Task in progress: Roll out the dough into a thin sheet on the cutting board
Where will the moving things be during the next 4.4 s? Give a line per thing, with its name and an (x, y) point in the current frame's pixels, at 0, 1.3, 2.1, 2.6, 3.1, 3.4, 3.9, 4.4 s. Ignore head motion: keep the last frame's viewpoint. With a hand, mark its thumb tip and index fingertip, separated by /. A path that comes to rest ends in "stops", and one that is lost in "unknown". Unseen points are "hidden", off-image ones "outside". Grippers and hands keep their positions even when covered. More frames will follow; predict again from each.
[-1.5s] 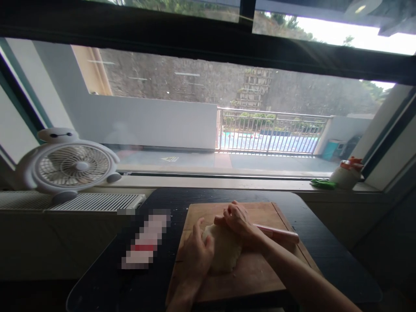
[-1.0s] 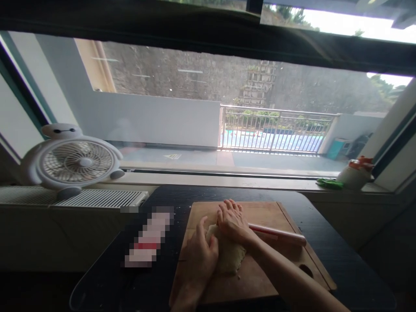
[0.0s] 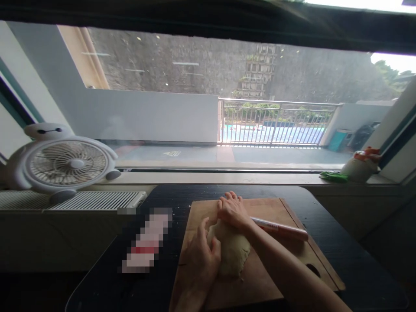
wooden rolling pin with red label: (263, 225) (274, 236) (271, 230) (271, 234) (272, 238) (272, 231) (298, 236) (274, 237)
left hand: (212, 241)/(207, 221) (215, 236)/(209, 219) (214, 238)/(209, 220) (213, 238)/(210, 219) (214, 238)/(210, 220) (214, 229)/(207, 215) (218, 228)/(215, 221) (212, 238)/(209, 225)
right hand: (220, 206)/(222, 206) (231, 212)/(230, 204) (230, 207)/(230, 199) (228, 208)/(227, 204) (225, 210)/(225, 206) (230, 202)/(233, 201) (250, 204)/(249, 217) (232, 214)/(231, 206)

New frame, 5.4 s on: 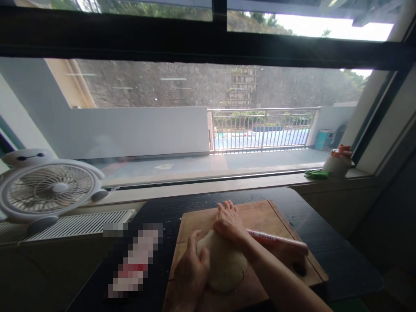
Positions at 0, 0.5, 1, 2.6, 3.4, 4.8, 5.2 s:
pale round dough: (225, 261) (225, 258) (226, 260) (224, 260) (225, 261) (224, 249) (223, 255)
wooden rolling pin with red label: (262, 239) (262, 232) (279, 237) (263, 238) (263, 240) (290, 234) (262, 229)
left hand: (202, 246)/(200, 230) (206, 236)/(202, 224) (206, 242)/(202, 230) (201, 244)/(198, 230) (202, 245)/(200, 229) (215, 225)/(215, 225) (205, 242)/(200, 228)
right hand: (218, 218)/(218, 205) (222, 210)/(221, 209) (233, 218)/(232, 217) (220, 227)/(222, 216) (218, 227)/(221, 209) (248, 215)/(249, 213) (231, 209)/(230, 213)

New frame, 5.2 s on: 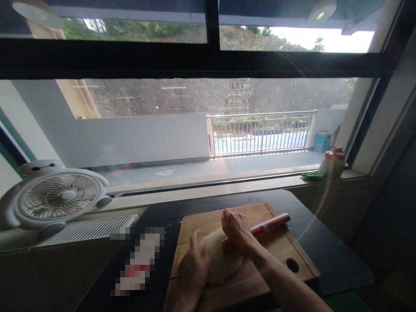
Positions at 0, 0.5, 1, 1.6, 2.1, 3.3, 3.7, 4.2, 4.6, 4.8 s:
wooden rolling pin with red label: (257, 231) (258, 234) (244, 223) (266, 237) (265, 238) (265, 240) (268, 236) (286, 239) (256, 231) (258, 240)
left hand: (204, 244)/(199, 231) (204, 246)/(200, 231) (203, 246)/(200, 232) (204, 246)/(202, 231) (204, 246)/(201, 231) (203, 245)/(201, 231) (205, 235)/(203, 227) (207, 234)/(205, 237) (203, 244)/(198, 231) (202, 245)/(198, 231)
right hand: (228, 212)/(228, 216) (227, 219)/(226, 224) (228, 223)/(229, 230) (225, 219)/(227, 217) (223, 219)/(223, 216) (222, 216)/(223, 215) (227, 214)/(229, 212) (239, 211)/(241, 218) (219, 210)/(220, 215) (219, 218)/(218, 219)

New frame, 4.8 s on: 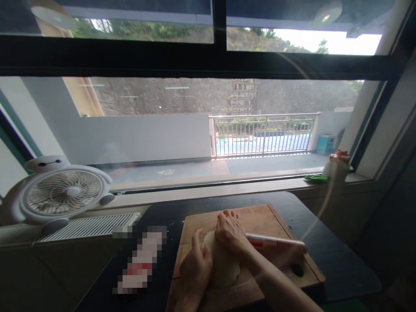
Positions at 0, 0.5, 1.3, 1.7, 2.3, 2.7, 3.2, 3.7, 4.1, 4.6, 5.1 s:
pale round dough: (224, 260) (223, 261) (223, 257) (223, 257) (224, 243) (225, 255) stops
wooden rolling pin with red label: (261, 241) (260, 240) (258, 229) (259, 233) (294, 246) (278, 242) (260, 238) (257, 230) (256, 226) stops
left hand: (205, 244)/(201, 230) (205, 245)/(201, 230) (204, 245)/(200, 230) (205, 245)/(201, 230) (213, 223)/(212, 217) (205, 239)/(202, 229) stops
right hand: (221, 218)/(220, 219) (221, 220)/(220, 214) (223, 207)/(224, 209) (220, 214)/(221, 214) (248, 212)/(249, 220) (233, 218)/(235, 230) (221, 215)/(221, 218) (217, 209)/(219, 212) (218, 207)/(221, 208) stops

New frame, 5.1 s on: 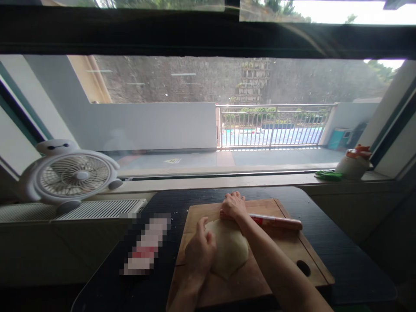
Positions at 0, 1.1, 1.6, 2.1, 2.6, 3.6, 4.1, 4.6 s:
wooden rolling pin with red label: (261, 220) (263, 231) (269, 225) (287, 222) (257, 218) (259, 220) (261, 224) (263, 220)
left hand: (209, 232)/(206, 219) (209, 232)/(206, 218) (211, 220)/(209, 215) (211, 229)/(209, 222) (208, 235)/(204, 220) (209, 236)/(205, 219) (209, 236)/(205, 220) (207, 232)/(203, 217)
right hand: (225, 201)/(227, 201) (221, 206)/(222, 204) (232, 199)/(230, 197) (244, 199)/(245, 206) (223, 198)/(224, 202) (221, 199)/(224, 202) (220, 205)/(223, 206) (226, 197)/(227, 199)

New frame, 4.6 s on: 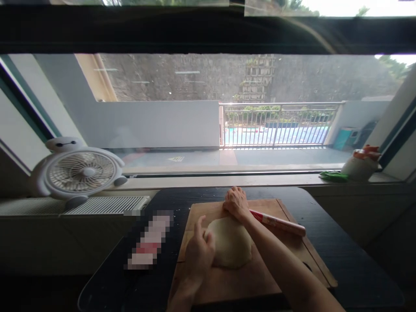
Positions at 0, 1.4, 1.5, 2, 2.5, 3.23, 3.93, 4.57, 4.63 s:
wooden rolling pin with red label: (265, 219) (264, 226) (264, 222) (267, 228) (264, 228) (265, 220) (259, 231) (271, 229) (273, 238)
left hand: (209, 230)/(204, 215) (208, 235)/(205, 219) (209, 235)/(205, 219) (208, 235)/(205, 218) (208, 234)/(203, 218) (214, 232)/(213, 213) (205, 234)/(203, 219) stops
right hand: (228, 196)/(229, 197) (224, 204)/(226, 204) (225, 200)/(227, 200) (221, 205)/(223, 202) (218, 204)/(219, 203) (240, 206)/(241, 213) (223, 215)/(224, 211) (237, 209)/(239, 216) (239, 213)/(240, 219)

